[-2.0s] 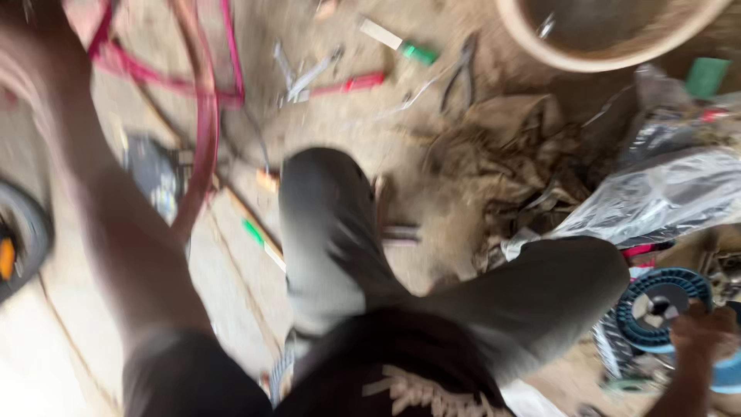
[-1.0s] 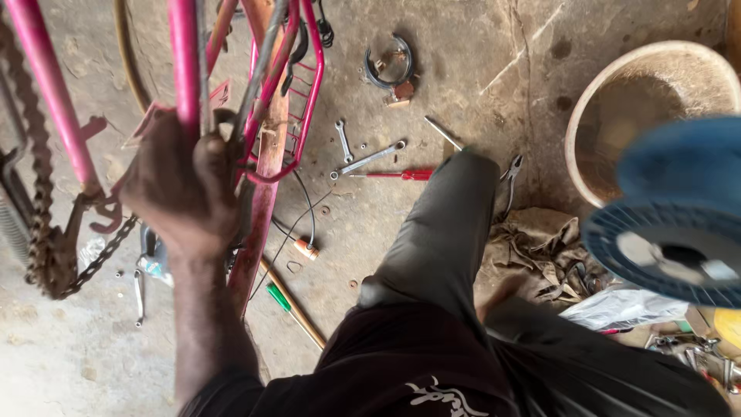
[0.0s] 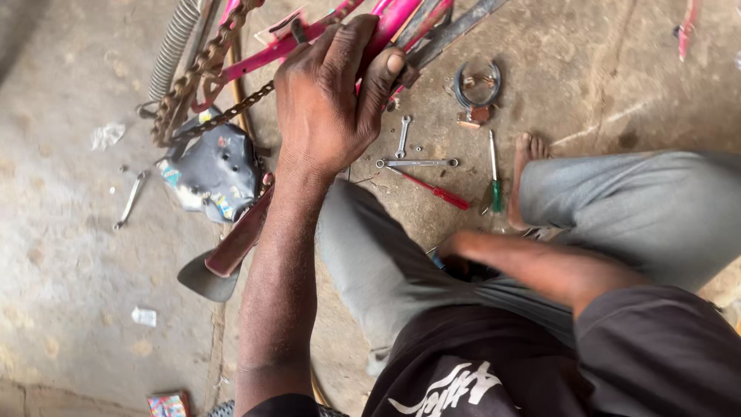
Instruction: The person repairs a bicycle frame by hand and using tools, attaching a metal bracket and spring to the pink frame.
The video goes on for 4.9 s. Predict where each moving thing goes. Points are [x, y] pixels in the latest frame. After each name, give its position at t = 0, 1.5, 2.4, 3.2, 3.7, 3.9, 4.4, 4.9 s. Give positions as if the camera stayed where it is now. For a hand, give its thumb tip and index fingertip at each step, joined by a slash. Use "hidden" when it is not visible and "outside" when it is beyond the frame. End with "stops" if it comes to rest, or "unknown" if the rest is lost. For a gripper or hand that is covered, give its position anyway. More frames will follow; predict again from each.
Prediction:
pink bicycle frame: [289, 52] [382, 41] [375, 48] [380, 42] [383, 33] [376, 40] [313, 68] [318, 60]
blue plastic spool: [454, 262] [476, 240] stops
left hand: [396, 55]/[368, 26] [377, 83]/[322, 84] [377, 80]/[320, 95] [372, 76]/[323, 104] [383, 70]/[329, 89] [370, 75]/[320, 91] [454, 96]/[449, 81] [437, 7]/outside
right hand: [438, 264]/[438, 261] [635, 213]/[632, 209] outside [694, 184]/[684, 185] outside outside outside/[523, 1] outside

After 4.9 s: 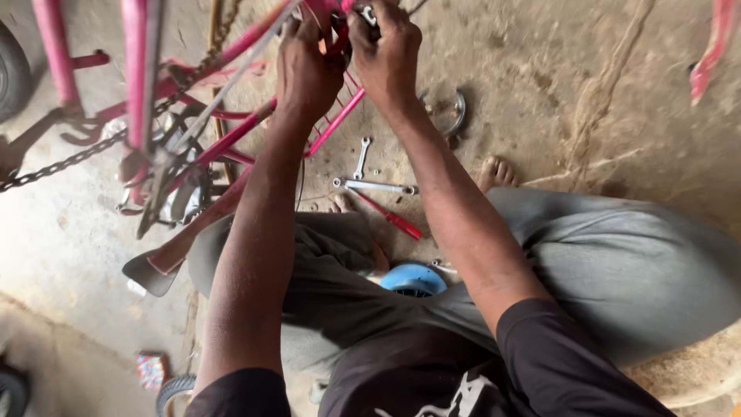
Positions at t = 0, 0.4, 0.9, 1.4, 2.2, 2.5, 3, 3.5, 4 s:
pink bicycle frame: [191, 104] [208, 86] [199, 88] [202, 94] [197, 91] [204, 93] [207, 111] [202, 99] [200, 99]
small steel spanner: [367, 15] [360, 37] [345, 21] [362, 25] [367, 18] hidden hidden hidden hidden
right hand: [361, 25]/[359, 23] [359, 38]/[360, 35] [347, 21]/[348, 15] [362, 22]/[361, 25] [357, 21]/[356, 2] [346, 7]/[340, 2] [332, 19]/[332, 29] [341, 14]/[341, 11] [347, 9]/[348, 1]

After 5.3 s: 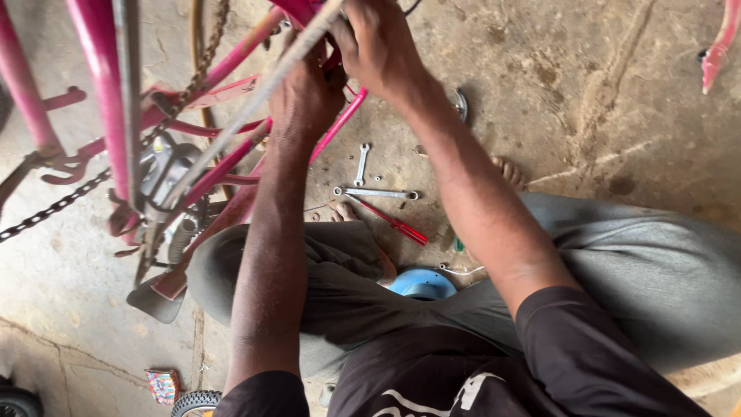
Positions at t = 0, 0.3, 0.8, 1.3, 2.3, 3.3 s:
right hand: [333, 20]/[332, 6] outside/[345, 1] [356, 48]/[351, 38] outside [320, 16]/outside [357, 19]/[357, 8]

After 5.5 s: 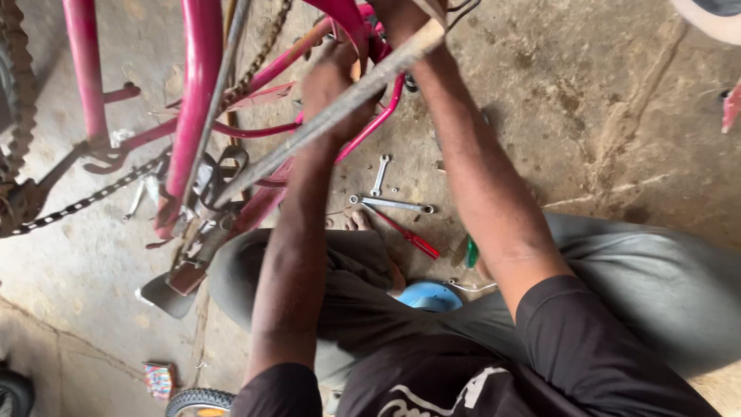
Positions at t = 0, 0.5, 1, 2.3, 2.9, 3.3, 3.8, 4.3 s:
pink bicycle frame: [232, 116] [228, 120] [220, 120] [221, 163] [228, 132] [220, 123] [226, 126] [234, 126]
small steel spanner: hidden hidden hidden [371, 117] [403, 60] [392, 73] [378, 60] hidden
left hand: [366, 71]/[359, 49] [328, 5]/[331, 13] [318, 19]/[322, 25] [348, 125]/[360, 113] [352, 71]/[326, 18] [320, 39]/[325, 39] [340, 44]/[324, 21] [344, 43]/[333, 31]

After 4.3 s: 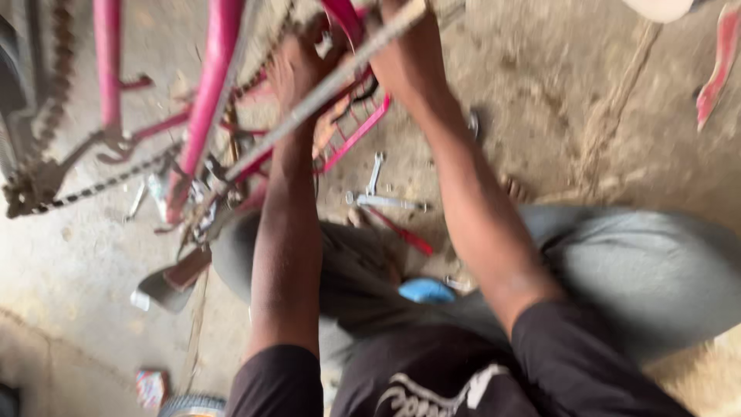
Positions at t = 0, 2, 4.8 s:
pink bicycle frame: [237, 104] [241, 109] [223, 166]
left hand: [343, 29]/[333, 18] [337, 26]/[326, 17] [369, 158]/[374, 140]
right hand: [367, 14]/[376, 11] [361, 23]/[368, 14] [391, 167]/[390, 163]

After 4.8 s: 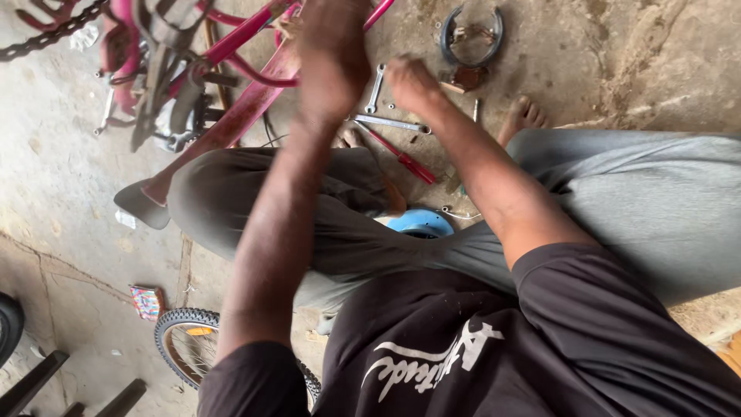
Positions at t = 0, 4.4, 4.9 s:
pink bicycle frame: [191, 46] outside outside
small open-ended steel spanner: [375, 89] hidden outside
left hand: [373, 52]/[381, 25] outside outside

